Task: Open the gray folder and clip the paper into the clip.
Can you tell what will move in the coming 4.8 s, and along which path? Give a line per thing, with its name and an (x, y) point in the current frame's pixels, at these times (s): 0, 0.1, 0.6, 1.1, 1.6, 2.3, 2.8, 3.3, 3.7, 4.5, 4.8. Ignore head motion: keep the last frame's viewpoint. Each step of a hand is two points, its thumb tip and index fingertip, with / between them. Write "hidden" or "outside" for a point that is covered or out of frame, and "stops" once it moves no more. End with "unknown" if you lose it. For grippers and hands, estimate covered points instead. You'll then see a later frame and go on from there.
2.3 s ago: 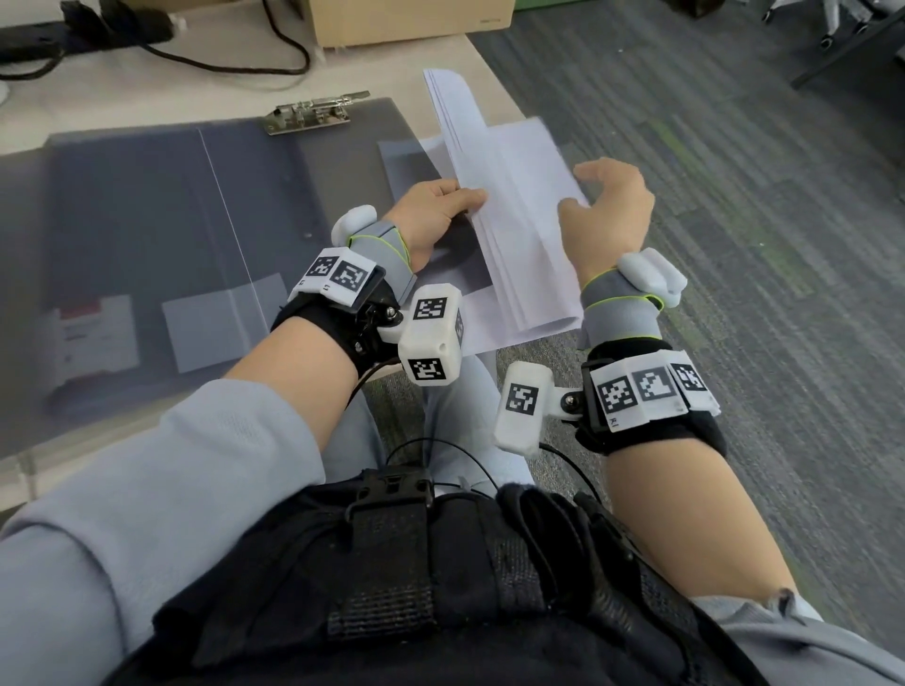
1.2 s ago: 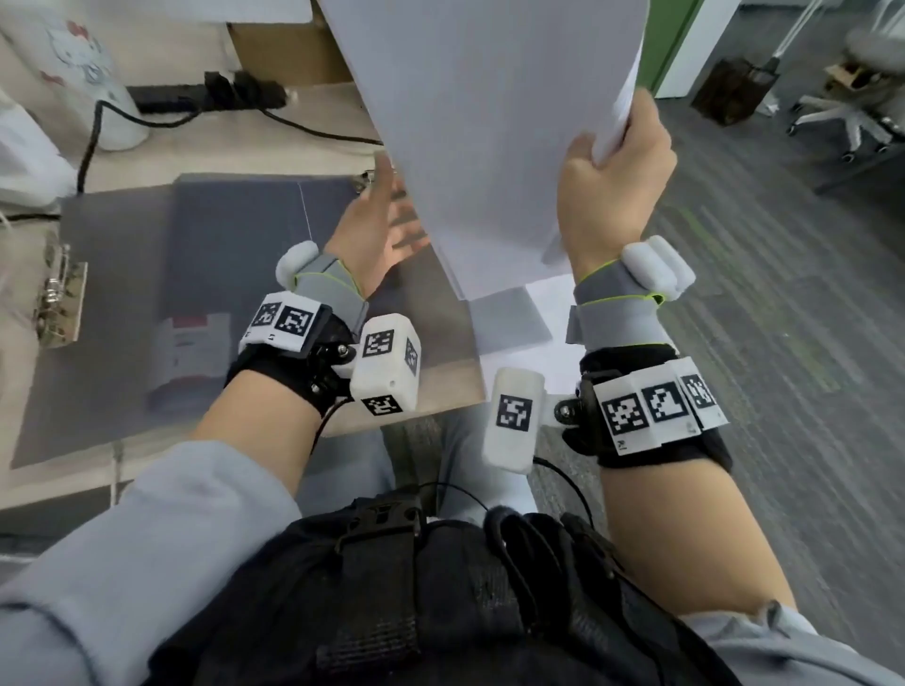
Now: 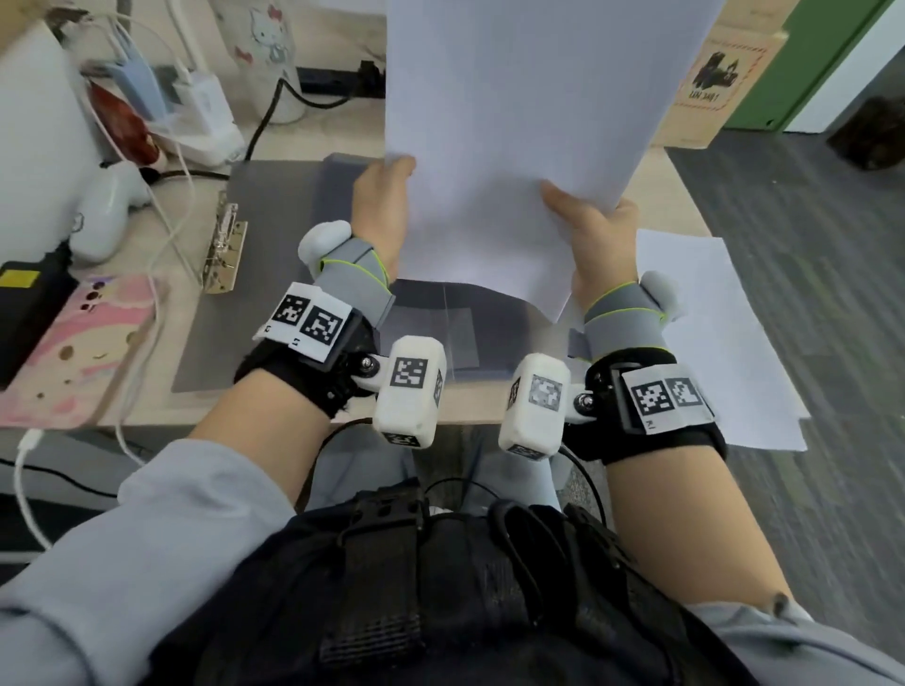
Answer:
stack of white paper: (516, 127) (498, 127) (375, 230) (311, 252) (306, 260) (309, 264) (308, 263) (305, 263) (303, 262) (307, 269) (308, 268)
left hand: (420, 160)/(423, 164) (387, 156)/(405, 168) (242, 223)/(256, 212) (207, 261)/(213, 271) (222, 280)/(217, 276) (225, 288)/(227, 279) (227, 279)/(228, 262) (251, 214)/(248, 239) (177, 190)/(221, 224) (208, 263)/(216, 270) (222, 282)/(228, 279)
right hand: (540, 188)/(549, 180) (524, 184)/(538, 180) (432, 256)/(437, 241) (384, 268)/(390, 257) (367, 265)/(380, 257) (384, 261)/(403, 228) (363, 255)/(409, 227) (316, 294)/(358, 223) stops

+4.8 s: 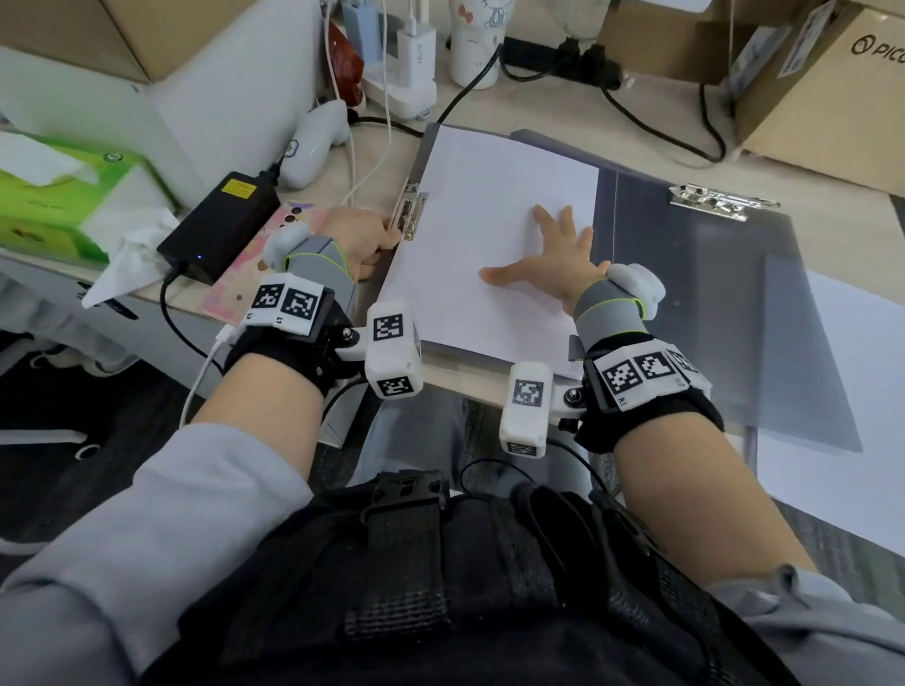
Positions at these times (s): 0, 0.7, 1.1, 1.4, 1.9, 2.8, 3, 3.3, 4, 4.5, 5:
stack of white paper: (848, 389) (848, 389) (848, 389) (848, 389) (810, 387) outside outside (899, 169) (834, 168) (687, 297) (664, 322)
left hand: (396, 235)/(405, 233) (457, 230)/(442, 209) (612, 290)/(609, 259) (704, 342)/(703, 314) (717, 345)/(730, 314) (716, 344)/(732, 314) (749, 286)/(734, 265) (798, 144)/(786, 128) (824, 129)/(826, 116) (659, 234)/(678, 182) (634, 256)/(662, 233)
right hand: (483, 273)/(536, 209) (511, 276)/(541, 227) (645, 289)/(646, 280) (798, 348)/(793, 329) (871, 428)/outside outside outside outside outside (848, 286)/(853, 276) (821, 313)/(820, 287)

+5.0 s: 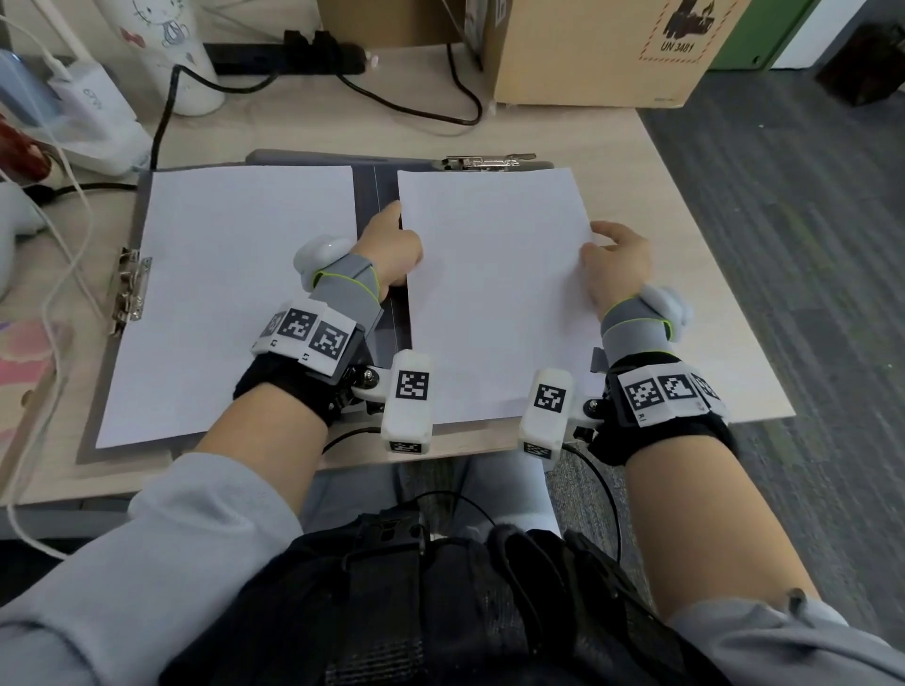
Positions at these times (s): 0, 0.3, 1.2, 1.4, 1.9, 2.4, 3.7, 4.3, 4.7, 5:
stack of white paper: (498, 287) (493, 279) (486, 276) (485, 276) (476, 276) (458, 259) (462, 272) (482, 290) stops
left hand: (405, 252)/(429, 218) (407, 244)/(423, 221) (409, 247)/(409, 237) (408, 249)/(397, 225) (428, 239)/(440, 187) (431, 236)/(435, 185) (432, 233)/(433, 181) (413, 248)/(440, 229) (339, 259)/(369, 237) (220, 285)/(227, 252)
right hand: (591, 248)/(587, 222) (575, 236)/(574, 215) (559, 242)/(569, 237) (563, 243)/(573, 236) (467, 215)/(493, 187) (471, 133)/(463, 157) (444, 155)/(484, 147) (445, 228)/(477, 197) (392, 259)/(410, 278) (324, 293)/(357, 293)

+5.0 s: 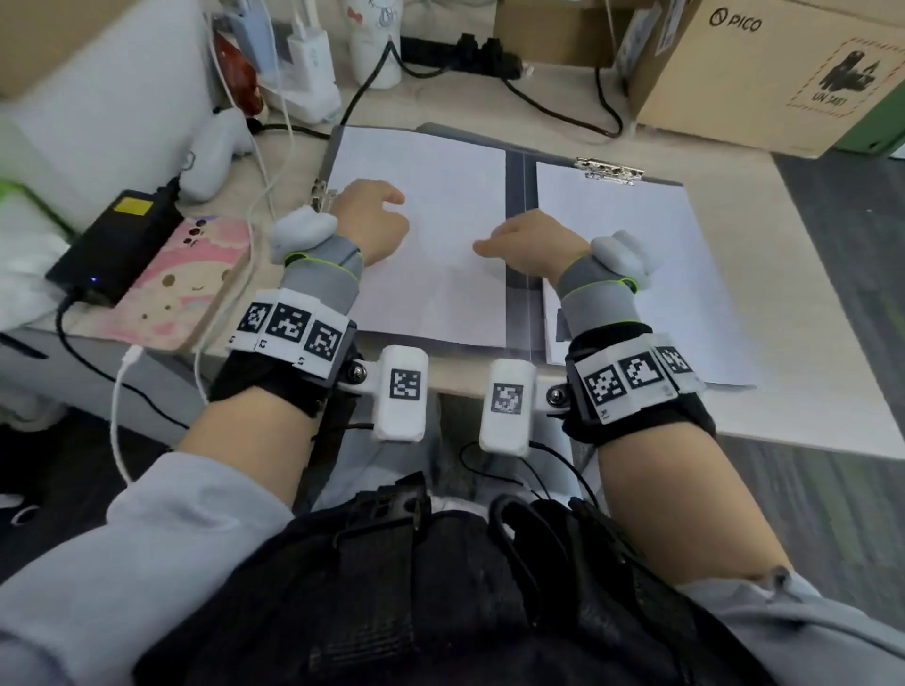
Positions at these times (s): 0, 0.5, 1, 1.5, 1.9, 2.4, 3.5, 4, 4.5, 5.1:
stack of white paper: (421, 238) (399, 235) (430, 181) hidden hidden hidden hidden hidden hidden hidden
gray folder with metal clips: (523, 269) (523, 238) (517, 230) (601, 186) (672, 225) (623, 261) (523, 196) (493, 227) (500, 228) (549, 161)
gray folder: hidden hidden (463, 225) (463, 225) (463, 225) (463, 225) (463, 225) (463, 225) (494, 349) (543, 175)
left hand: (394, 219)/(400, 195) (300, 232)/(305, 216) (339, 150)/(350, 119) (556, 196)/(582, 142) (604, 274)/(641, 233) (599, 296)/(626, 270) (453, 205)/(446, 176) (434, 238)/(427, 233) (448, 206)/(425, 221) (477, 165)/(467, 140)
right hand: (481, 243)/(499, 254) (440, 255)/(469, 256) (438, 194)/(461, 207) (610, 158)/(566, 155) (771, 236)/(743, 229) (808, 329)/(783, 325) (640, 245)/(658, 238) (579, 252)/(601, 256) (558, 251)/(586, 262) (626, 176)/(645, 196)

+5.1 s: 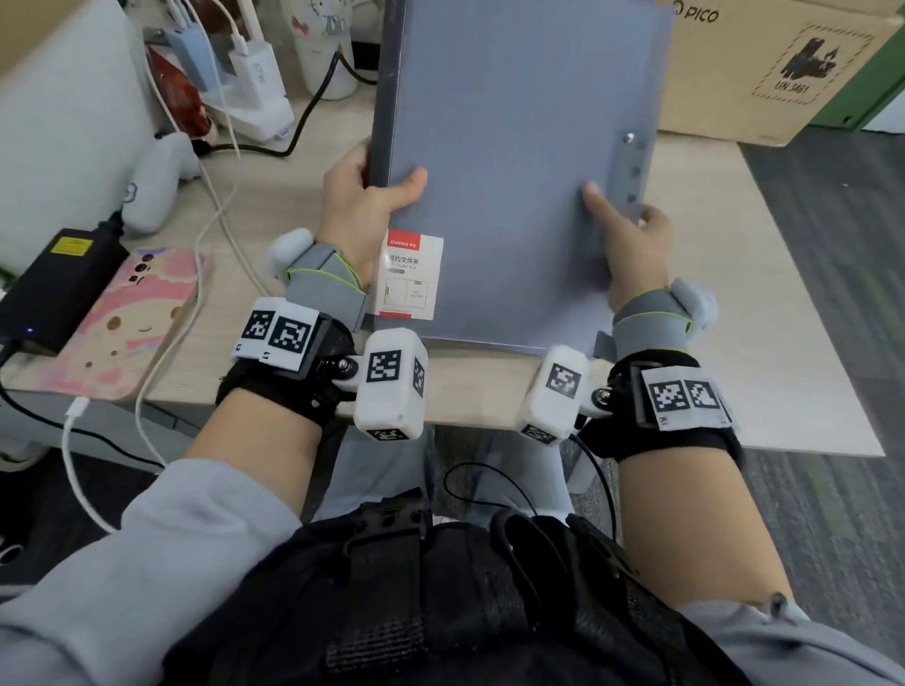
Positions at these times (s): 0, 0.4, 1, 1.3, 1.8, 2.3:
gray folder with metal clips: (509, 170) (532, 108) (531, 126) (533, 126) (490, 208) (481, 225)
gray folder: (498, 191) (520, 123) (520, 140) (521, 140) (484, 229) (477, 243)
left hand: (427, 186)/(416, 161) (420, 154)/(381, 96) (429, 167)/(410, 134) (420, 170)/(401, 146) (419, 198)/(402, 217) (413, 210)/(404, 246)
right hand: (583, 187)/(606, 204) (624, 138)/(655, 158) (609, 175)/(630, 171) (593, 191)/(613, 207) (553, 218)/(565, 254) (553, 235)/(592, 261)

